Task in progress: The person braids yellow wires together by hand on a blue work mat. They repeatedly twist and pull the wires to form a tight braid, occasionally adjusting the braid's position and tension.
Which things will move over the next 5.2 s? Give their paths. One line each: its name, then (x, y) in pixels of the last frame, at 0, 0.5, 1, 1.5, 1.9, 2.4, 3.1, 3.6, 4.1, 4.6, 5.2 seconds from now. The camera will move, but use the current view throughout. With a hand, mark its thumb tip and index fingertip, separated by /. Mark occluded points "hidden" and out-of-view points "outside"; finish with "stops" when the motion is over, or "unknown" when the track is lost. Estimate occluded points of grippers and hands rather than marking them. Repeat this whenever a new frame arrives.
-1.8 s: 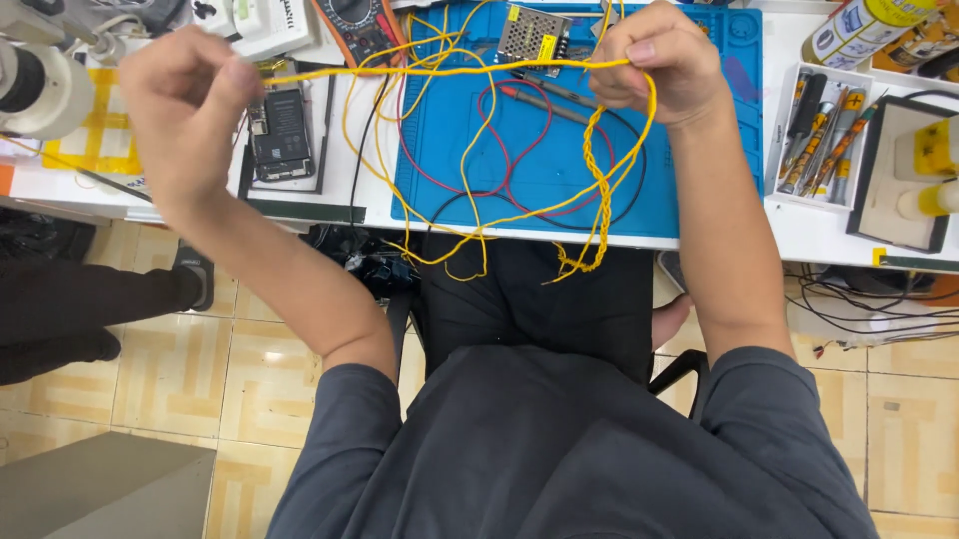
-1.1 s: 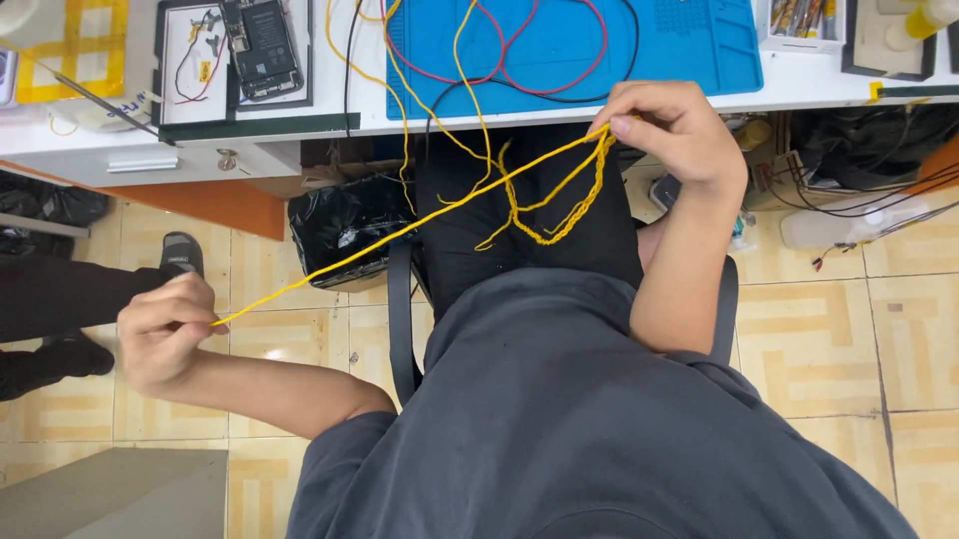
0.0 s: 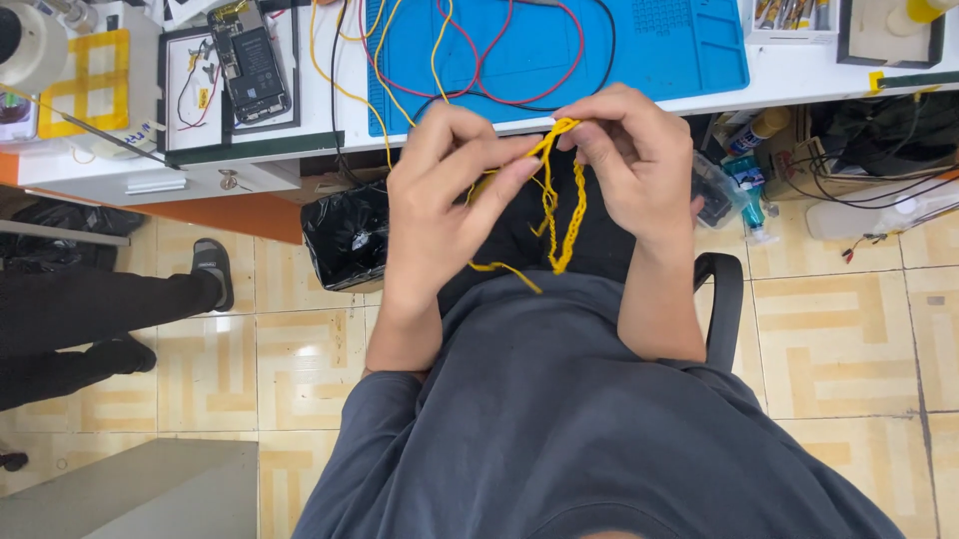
partly braided yellow wires: (557, 130) (554, 148) (536, 129) (516, 139) (529, 150) (563, 175) (578, 205) (558, 168) (551, 151) (569, 181) (700, 116)
left hand: (529, 155)/(535, 137) (522, 176)/(515, 155) (510, 149)/(518, 114) (510, 152)/(507, 145) (518, 158)/(524, 141) (535, 172)/(541, 161) (530, 182)/(552, 180) (519, 145)/(533, 141) (527, 149)/(524, 140) (525, 187)/(534, 180) (318, 224)/(325, 228)
right hand: (578, 120)/(561, 118) (574, 139)/(556, 135) (556, 131)/(544, 119) (537, 136)/(521, 129) (544, 146)/(538, 149) (558, 157)/(559, 182) (555, 176)/(567, 203) (559, 148)/(556, 170) (557, 148)/(544, 142) (567, 176)/(563, 171) (708, 110)/(690, 114)

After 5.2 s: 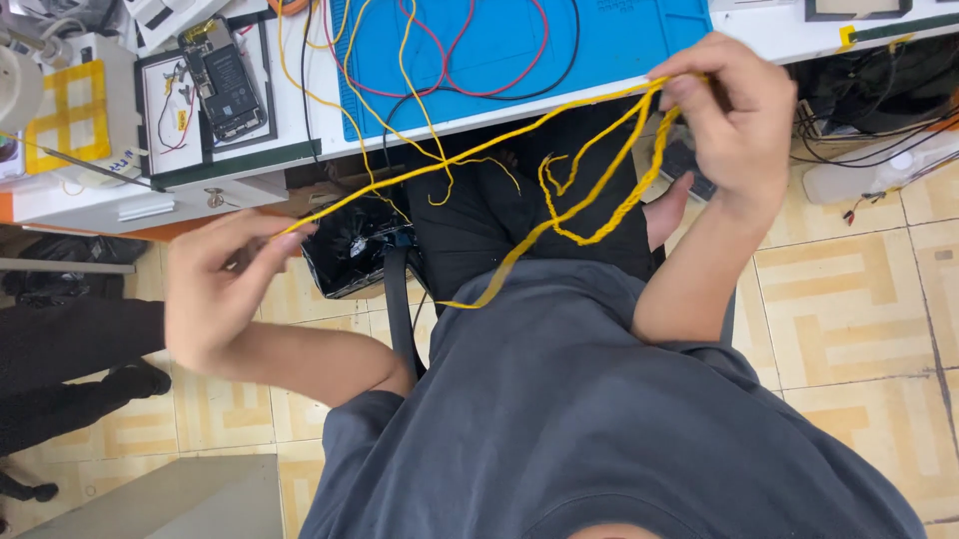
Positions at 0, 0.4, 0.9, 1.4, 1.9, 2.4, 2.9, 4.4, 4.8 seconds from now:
partly braided yellow wires: (653, 85) (577, 123) (547, 126) (530, 112) (511, 120) (484, 124) (491, 131) (498, 138) (516, 169)
left hand: (293, 229)/(302, 232) (307, 125)/(235, 95) (508, 178)/(489, 162) (492, 159)/(493, 150) (476, 148)/(464, 139) (449, 133)/(446, 126) (448, 127)/(447, 121) (477, 144)/(478, 135) (499, 192)/(503, 173)
right hand: (664, 80)/(647, 85) (592, 116)/(576, 85) (553, 124)/(539, 91) (540, 106)/(528, 95) (521, 123)/(517, 111) (511, 143)/(478, 100) (508, 147)/(470, 98) (489, 142)/(494, 139) (523, 167)/(520, 176)

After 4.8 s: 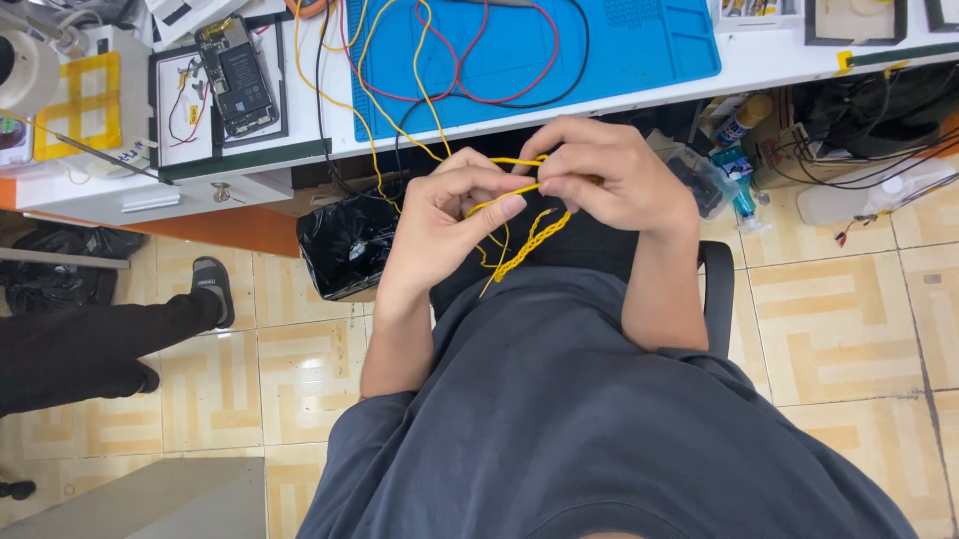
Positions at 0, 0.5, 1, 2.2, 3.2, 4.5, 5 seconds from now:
partly braided yellow wires: (536, 183) (533, 184) (488, 73) outside outside outside outside
left hand: (519, 204)/(524, 186) (502, 198)/(519, 183) (453, 98)/(466, 82) outside outside outside outside
right hand: (544, 181)/(539, 190) (542, 176)/(538, 193) (495, 69)/(501, 97) outside outside outside outside

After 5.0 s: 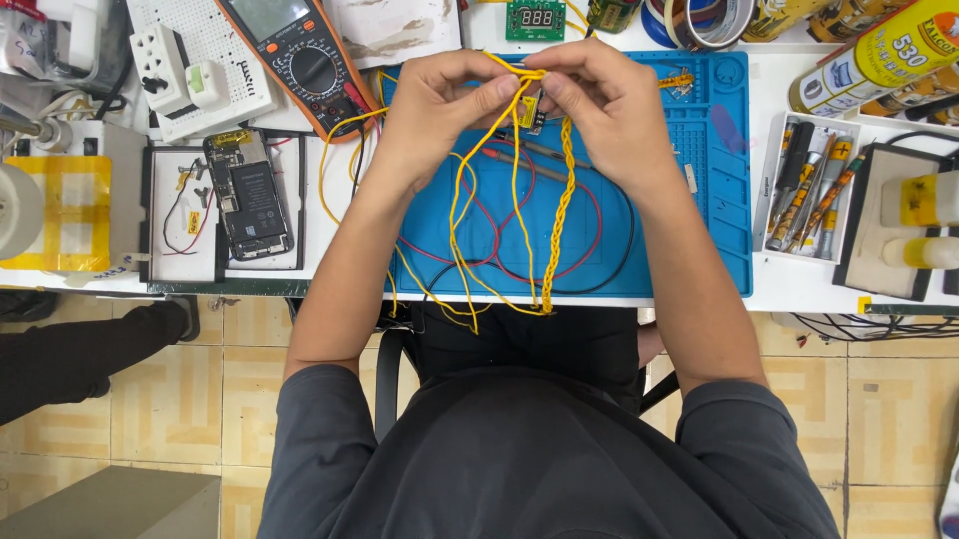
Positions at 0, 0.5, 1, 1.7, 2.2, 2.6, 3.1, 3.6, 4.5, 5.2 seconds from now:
partly braided yellow wires: (533, 76) (523, 86) (527, 78) (561, 97) (566, 93) (574, 89) (554, 88) (574, 85) (587, 105) (547, 73)
left hand: (514, 86)/(519, 82) (516, 102)/(510, 90) (507, 75)/(519, 45) (524, 95)/(531, 88) (521, 85)/(539, 79) (531, 110)/(528, 101) (515, 68)/(493, 92) (506, 96)/(514, 115) (528, 113)/(535, 108) (526, 92)/(531, 85)
right hand: (546, 77)/(530, 62) (536, 85)/(519, 72) (536, 83)/(527, 89) (562, 66)/(546, 105) (567, 56)/(552, 97) (582, 42)/(557, 81) (557, 55)/(545, 98) (580, 47)/(558, 89) (600, 42)/(567, 46) (555, 66)/(549, 72)

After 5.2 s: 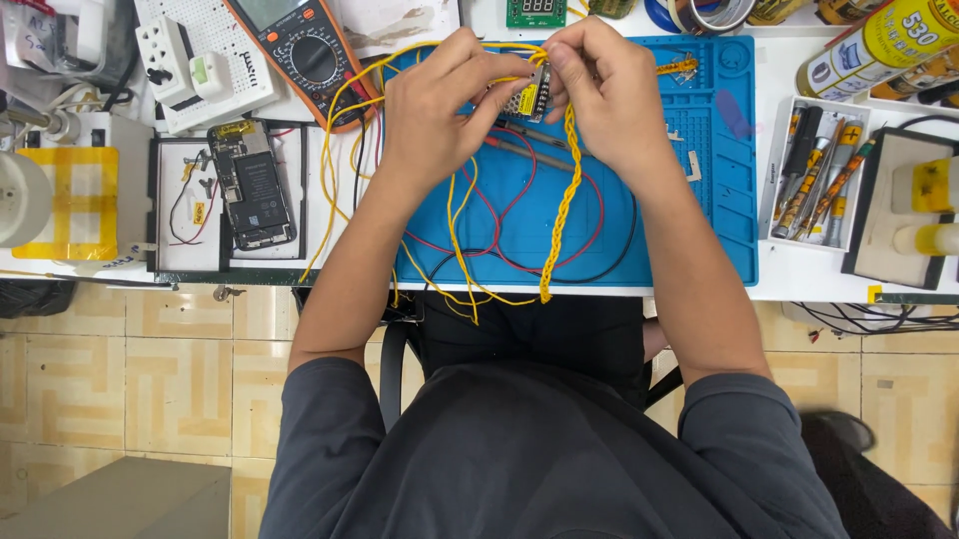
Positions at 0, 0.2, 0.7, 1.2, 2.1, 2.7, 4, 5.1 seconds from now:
partly braided yellow wires: (542, 57) (542, 55) (549, 51) (563, 41) (552, 55) (538, 67) (556, 60) (579, 56)
left hand: (521, 76)/(526, 69) (524, 84)/(525, 81) (529, 59)/(502, 73) (526, 73)/(531, 64) (519, 66)/(521, 49) (512, 60)/(509, 48) (527, 81)/(530, 80) (471, 34)/outside
right hand: (551, 50)/(546, 56) (552, 46)/(543, 56) (556, 42)/(542, 62) (574, 29)/(561, 43) (554, 39)/(560, 67) (541, 49)/(549, 91) (563, 33)/(566, 58) (591, 27)/(561, 74)

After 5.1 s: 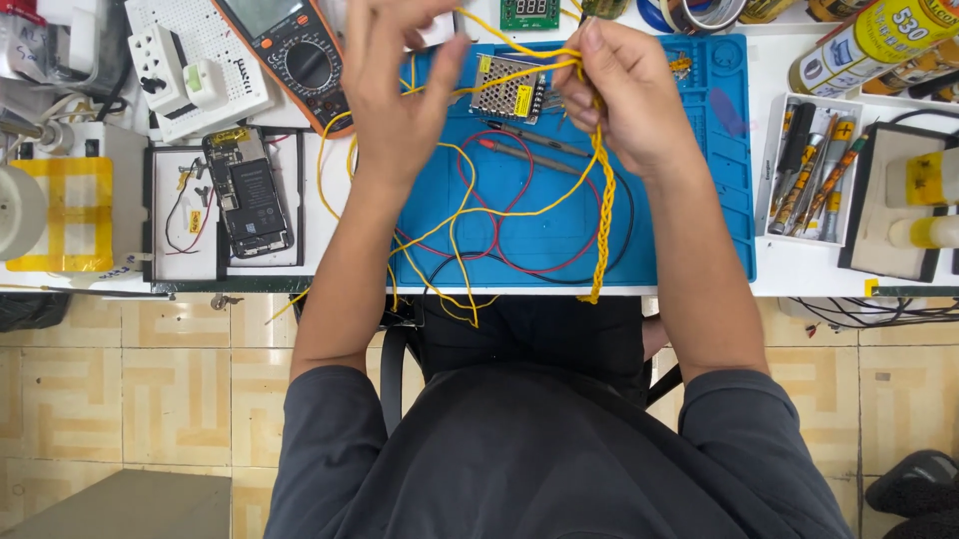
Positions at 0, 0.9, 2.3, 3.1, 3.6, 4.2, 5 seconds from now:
partly braided yellow wires: (575, 60) (534, 62) (521, 57) (528, 49) (547, 45) (550, 37) (525, 71)
left hand: (467, 40)/outside (533, 110)/(510, 85) (507, 63)/(494, 72) (512, 67)/(507, 57) (531, 92)/(524, 72) (525, 83)/(524, 60) (505, 65)/(508, 53)
right hand: (587, 31)/(558, 78) (538, 62)/(530, 54) (527, 61)/(525, 75) (536, 59)/(530, 56) (550, 46)/(542, 49) (556, 40)/(544, 43) (530, 73)/(535, 62)

